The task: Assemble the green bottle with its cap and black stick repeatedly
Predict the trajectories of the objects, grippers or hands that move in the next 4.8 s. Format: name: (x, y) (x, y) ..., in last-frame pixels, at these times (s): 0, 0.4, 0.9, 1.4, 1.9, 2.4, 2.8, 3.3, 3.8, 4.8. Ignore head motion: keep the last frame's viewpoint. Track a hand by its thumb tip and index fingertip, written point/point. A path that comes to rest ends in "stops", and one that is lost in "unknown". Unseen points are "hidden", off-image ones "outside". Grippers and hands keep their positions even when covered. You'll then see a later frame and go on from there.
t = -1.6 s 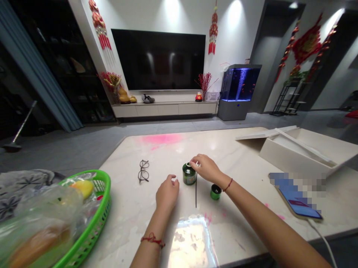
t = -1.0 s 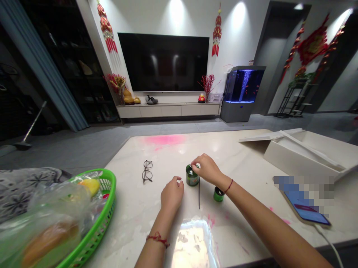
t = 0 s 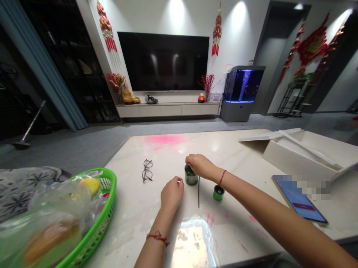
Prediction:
shiny green cap: (218, 193) (218, 193) (218, 193) (218, 193) (218, 193) (218, 193) (218, 193) (218, 193) (219, 195) (191, 162)
short white stick: hidden hidden hidden (191, 162) (203, 157) (218, 163) (215, 180) (199, 184) (208, 186) (208, 186)
left hand: (181, 181)/(182, 181) (182, 181)/(182, 181) (182, 181)/(182, 181) (182, 181)/(182, 182) (182, 182)/(183, 183) (183, 182)/(184, 184) (184, 183)/(184, 184) (185, 183)/(185, 184) (185, 183)/(185, 182) (191, 181)/(188, 167)
right hand: (191, 164)/(187, 165) (194, 163)/(188, 164) (194, 164)/(189, 164) (195, 160)/(189, 154) (211, 147)/(211, 137) (216, 169)/(213, 163) (221, 180)/(218, 180) (211, 188)/(210, 179) (214, 196)/(216, 191) (195, 163)/(196, 150)

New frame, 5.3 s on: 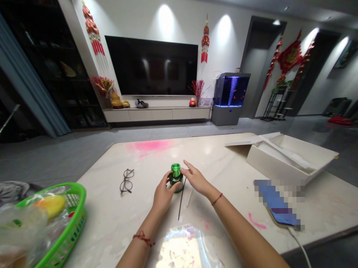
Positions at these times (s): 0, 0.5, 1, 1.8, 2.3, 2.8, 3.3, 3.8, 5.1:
dark green glass bottle: (176, 182) (177, 182) (177, 182) (176, 183) (176, 183) (176, 183) (176, 182) (181, 171) (182, 173)
shiny green cap: (176, 170) (176, 170) (176, 170) (176, 170) (176, 170) (176, 170) (175, 170) (181, 161) (182, 161)
thin black stick: (182, 195) (182, 195) (182, 195) (182, 195) (187, 189) (191, 166) (188, 165) stops
left hand: (179, 182)/(172, 171) (179, 182)/(173, 171) (179, 182)/(173, 171) (175, 194)/(167, 185) (187, 200)/(187, 193) (168, 199)/(169, 199) (166, 191)/(170, 188) (162, 187)/(164, 186) (155, 177)/(158, 204)
right hand: (181, 169)/(182, 161) (185, 165)/(187, 160) (188, 160)/(189, 156) (195, 181)/(197, 177) (187, 195)/(189, 187) (196, 175)/(195, 174) (176, 191)/(177, 174) (179, 178)/(185, 170) (205, 167)/(206, 188)

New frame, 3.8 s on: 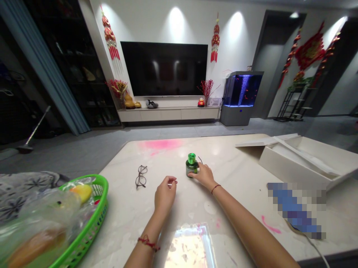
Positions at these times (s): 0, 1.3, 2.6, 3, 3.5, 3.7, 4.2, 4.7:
left hand: (174, 182)/(176, 181) (169, 172)/(173, 197) (167, 179)/(166, 183) (171, 179)/(170, 184) stops
right hand: (190, 174)/(195, 167) (216, 165)/(218, 185) (193, 171)/(201, 161) (194, 175)/(199, 162) (195, 175)/(195, 162) (198, 175)/(195, 164) (201, 173)/(197, 169) (195, 167)/(195, 161)

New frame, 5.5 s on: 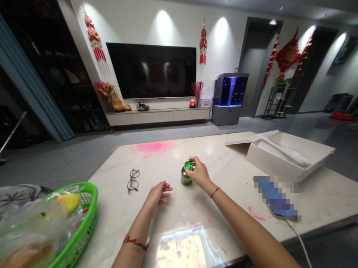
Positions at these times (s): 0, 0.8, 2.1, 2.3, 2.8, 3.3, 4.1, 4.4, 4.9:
dark green glass bottle: (186, 177) (184, 187) (186, 192) (187, 193) (189, 199) stops
shiny green cap: (189, 167) (184, 175) (185, 179) (185, 180) (187, 185) stops
left hand: (167, 182)/(169, 186) (187, 190)/(181, 181) (183, 203)/(182, 185) (184, 206)/(183, 185) (186, 207)/(180, 190) (192, 200)/(186, 185) stops
right hand: (187, 169)/(188, 161) (188, 180)/(179, 170) (188, 198)/(185, 180) (189, 200)/(186, 181) (190, 199)/(191, 180) (187, 191)/(190, 174) (186, 190)/(186, 181) stops

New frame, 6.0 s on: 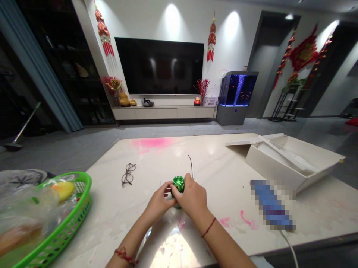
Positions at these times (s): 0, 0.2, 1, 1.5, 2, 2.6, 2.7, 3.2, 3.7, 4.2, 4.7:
right hand: (174, 185)/(183, 183) (174, 186)/(183, 184) (183, 189)/(184, 182) (187, 182)/(189, 184) (177, 188)/(184, 188) (178, 192)/(183, 187) (178, 191)/(183, 187) (177, 192)/(178, 185) (177, 190)/(179, 185) (177, 191)/(179, 181) (180, 191)/(178, 177)

